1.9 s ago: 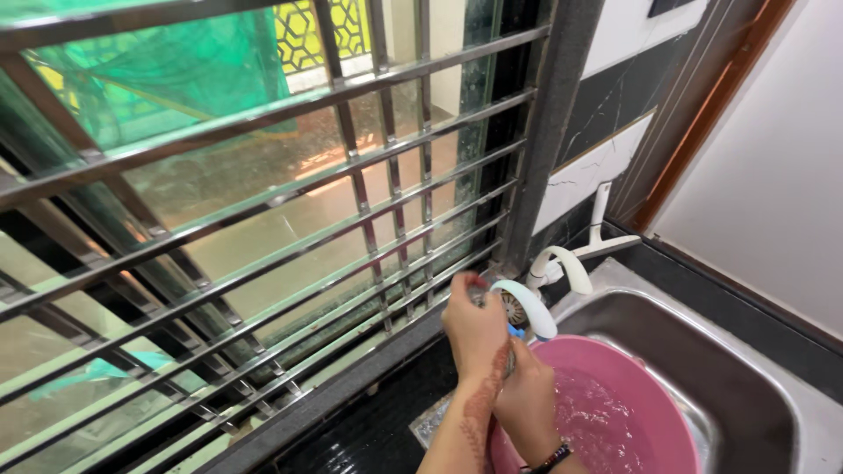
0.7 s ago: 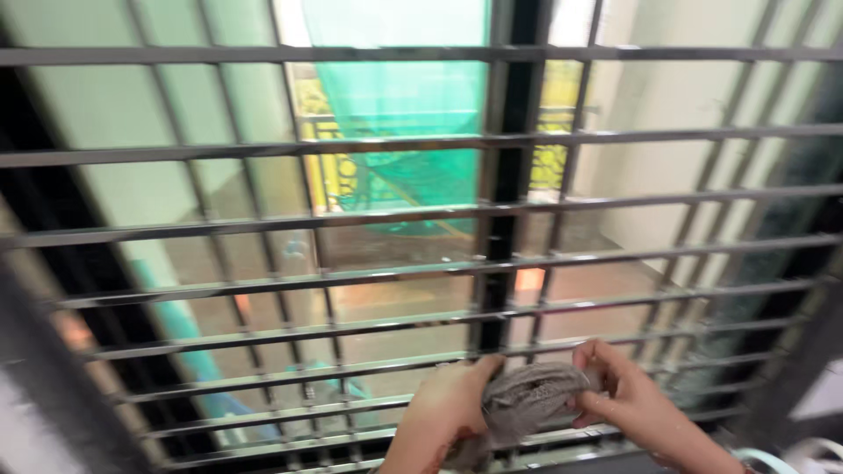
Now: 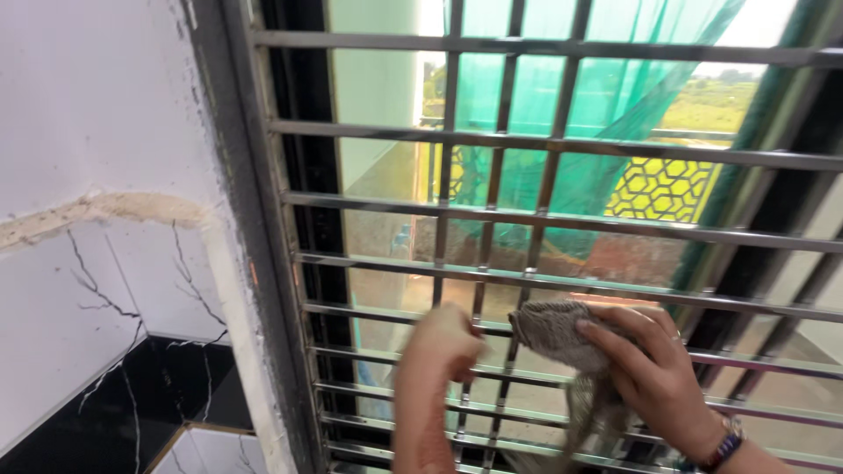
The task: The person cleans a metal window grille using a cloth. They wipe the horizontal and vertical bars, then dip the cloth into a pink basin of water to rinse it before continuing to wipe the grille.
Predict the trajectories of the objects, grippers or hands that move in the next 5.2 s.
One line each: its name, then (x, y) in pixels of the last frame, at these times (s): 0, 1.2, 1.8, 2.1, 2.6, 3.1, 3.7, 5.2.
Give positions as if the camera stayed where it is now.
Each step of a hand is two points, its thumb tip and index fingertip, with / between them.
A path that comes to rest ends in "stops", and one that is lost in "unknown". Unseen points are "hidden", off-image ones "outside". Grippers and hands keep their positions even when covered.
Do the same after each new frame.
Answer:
grey-brown cleaning cloth: (577, 358) (294, 309) (315, 312) (341, 327) (492, 340) (549, 369) (577, 423) outside
left hand: (488, 352)/(481, 347) (212, 308)/(213, 305) (205, 302)/(212, 301) (199, 300)/(207, 299) (328, 273)/(330, 273) (366, 280)/(363, 284) (578, 289)/(572, 288) (653, 344)/(634, 334)
right hand: (610, 354)/(586, 322) (309, 316)/(296, 283) (316, 356)/(312, 330) (364, 355)/(337, 340) (493, 369)/(463, 345) (570, 364)/(541, 347) (536, 366)/(523, 343) outside

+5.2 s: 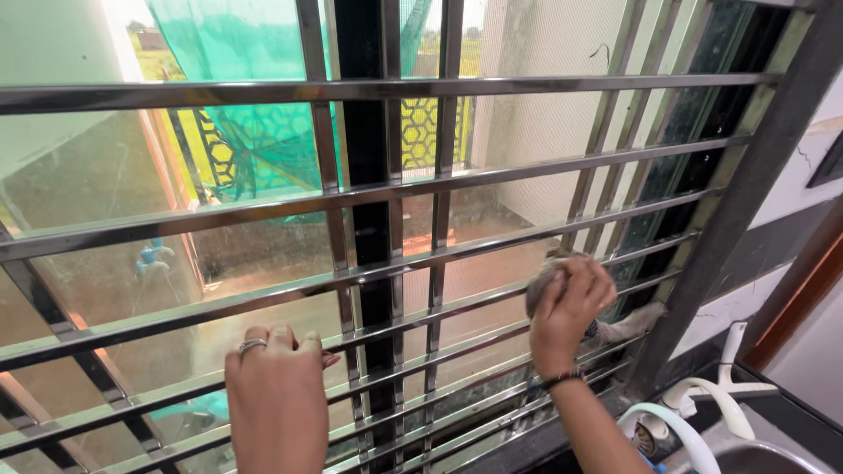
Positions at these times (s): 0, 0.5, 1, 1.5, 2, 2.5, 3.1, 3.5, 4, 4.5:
grey-brown cleaning cloth: (560, 290) (557, 322) (541, 324) (668, 298) (658, 316) (659, 297) (574, 320) (604, 315) (620, 333) (541, 340)
left hand: (327, 353)/(310, 347) (329, 360)/(306, 311) (481, 319)/(480, 306) (481, 319)/(487, 319) (479, 319)/(481, 324) (485, 324)/(487, 319) (474, 325)/(479, 331) (476, 321)/(479, 322) (471, 321)/(477, 324) (468, 318)/(473, 321)
right hand: (558, 276)/(562, 264) (596, 261)/(600, 251) (581, 270)/(593, 261) (690, 225)/(692, 220) (705, 227)/(706, 215) (698, 241)/(699, 233) (613, 232)/(633, 225) (602, 239)/(622, 230) (609, 265)/(622, 242) (570, 237)/(592, 227)

